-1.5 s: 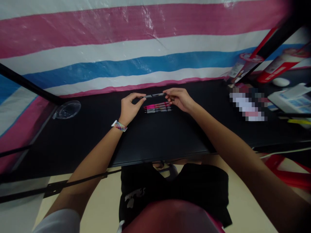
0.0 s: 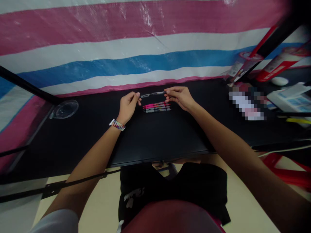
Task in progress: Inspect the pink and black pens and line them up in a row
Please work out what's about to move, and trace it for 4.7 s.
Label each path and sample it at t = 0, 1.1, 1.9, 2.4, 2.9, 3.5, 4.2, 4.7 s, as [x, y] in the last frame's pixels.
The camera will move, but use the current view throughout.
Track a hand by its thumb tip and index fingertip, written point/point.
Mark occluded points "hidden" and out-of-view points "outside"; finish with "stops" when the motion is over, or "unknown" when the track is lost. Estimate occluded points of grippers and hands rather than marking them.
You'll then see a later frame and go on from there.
black pen with grey grip: [153, 94] [153, 95] [154, 96] [154, 94] [153, 92] [154, 91] [154, 91] [156, 100]
left hand: [140, 93]/[140, 102] [145, 98]/[142, 95] [144, 97]/[145, 100] [145, 98]/[145, 96] [144, 97]/[144, 93] [144, 97]/[145, 93] [144, 97]/[144, 94] [145, 102]/[148, 101]
right hand: [165, 91]/[165, 91] [164, 95]/[164, 93] [163, 95]/[163, 93] [164, 94]/[163, 92] [168, 91]/[162, 88] [169, 90]/[163, 87] [168, 86]/[162, 88] [167, 99]/[163, 99]

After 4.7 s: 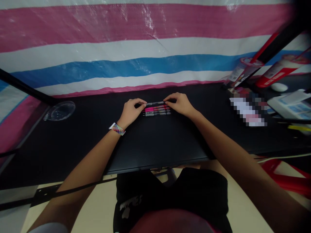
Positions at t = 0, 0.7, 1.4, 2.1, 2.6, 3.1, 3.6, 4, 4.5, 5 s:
black pen with grey grip: [157, 115] [157, 115] [157, 115] [156, 118] [154, 120] [157, 101] [155, 99] [155, 100] [155, 99] [155, 102]
left hand: [145, 105]/[147, 104] [145, 107]/[147, 108] [146, 109]/[147, 111] [147, 108]/[148, 110] [146, 106]/[148, 108] [149, 105]/[149, 106] [146, 103]/[146, 106] [146, 103]/[145, 109] [148, 105]/[147, 103] [147, 106]/[148, 109]
right hand: [167, 102]/[163, 103] [168, 105]/[164, 106] [168, 107]/[165, 109] [159, 115]/[158, 117] [158, 123]/[155, 123] [162, 98]/[161, 100] [162, 100]/[161, 99] [162, 100]/[161, 98] [162, 99]/[161, 98] [161, 102]/[161, 99]

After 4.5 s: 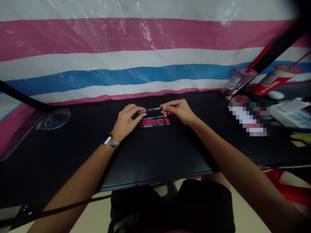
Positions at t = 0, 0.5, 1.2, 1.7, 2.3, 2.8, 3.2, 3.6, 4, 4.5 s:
black pen with grey grip: [153, 109] [153, 112] [153, 110] [153, 107] [157, 103] [153, 108] stops
left hand: [146, 114]/[146, 111] [146, 114]/[146, 117] [142, 110]/[143, 115] [142, 110]/[141, 110] [137, 107]/[138, 104] [140, 110]/[142, 112] [143, 111]/[142, 108] [141, 108]/[141, 102] [141, 110]/[142, 113] [142, 110]/[143, 108]
right hand: [161, 108]/[160, 107] [160, 110]/[160, 107] [164, 107]/[164, 105] [165, 106]/[164, 104] [169, 102]/[170, 100] [164, 107]/[163, 104] [164, 107]/[163, 104] stops

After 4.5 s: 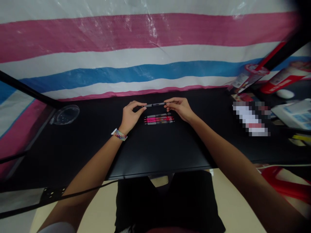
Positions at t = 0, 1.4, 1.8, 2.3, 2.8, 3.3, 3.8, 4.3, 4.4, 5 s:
black pen with grey grip: [156, 105] [155, 103] [155, 103] [156, 102] [155, 103] [157, 109] [159, 113] stops
left hand: [146, 107]/[147, 105] [146, 106]/[147, 104] [145, 105]/[146, 109] [147, 106]/[147, 105] [146, 107]/[147, 106] [148, 110]/[149, 109] [148, 114]/[151, 114] stops
right hand: [165, 104]/[165, 102] [166, 100]/[163, 98] [165, 102]/[163, 101] [170, 99]/[163, 97] [164, 101]/[162, 100] [165, 109]/[164, 107] [167, 111]/[165, 113] [168, 112]/[165, 113] [168, 111]/[165, 112] [158, 130]/[158, 130]

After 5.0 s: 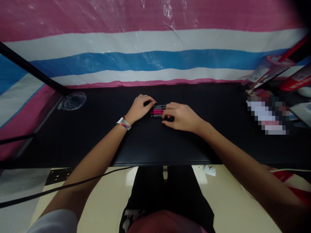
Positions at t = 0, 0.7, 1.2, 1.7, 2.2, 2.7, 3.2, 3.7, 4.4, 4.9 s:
black pen with grey grip: [163, 116] [163, 118] [164, 103] [163, 98] [164, 97] [163, 96] [164, 96] [169, 91] [165, 97] [164, 96]
left hand: [154, 102]/[156, 104] [154, 102]/[156, 105] [161, 104]/[160, 104] [155, 97]/[154, 106] [155, 97]/[153, 100] [152, 92]/[149, 104] [155, 97]/[151, 96] [149, 94]/[150, 92] [155, 97]/[154, 94] [156, 101]/[153, 88]
right hand: [164, 121]/[164, 121] [166, 120]/[161, 119] [166, 106]/[164, 103] [172, 98]/[171, 94] [175, 97]/[174, 94] [175, 96]/[174, 93] [175, 96]/[174, 93] [183, 89]/[182, 88] [175, 96]/[174, 94] [176, 96]/[174, 93]

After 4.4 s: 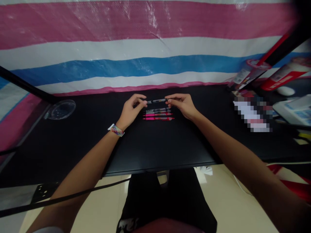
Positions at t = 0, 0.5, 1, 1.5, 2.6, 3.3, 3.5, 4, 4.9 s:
black pen with grey grip: [157, 101] [156, 100] [157, 100] [158, 99] [157, 98] [158, 97] [158, 98] [158, 99] [158, 107]
left hand: [147, 102]/[146, 99] [148, 105]/[145, 93] [148, 103]/[148, 101] [148, 102]/[148, 100] [148, 102]/[148, 100] [148, 102]/[148, 100] [149, 102]/[149, 100] [148, 103]/[149, 100] [147, 107]/[151, 108]
right hand: [167, 101]/[166, 98] [167, 100]/[166, 97] [168, 100]/[165, 97] [172, 96]/[165, 94] [172, 94]/[167, 94] [174, 88]/[166, 92] [171, 94]/[168, 93] [167, 98]/[166, 97] [170, 106]/[166, 107]

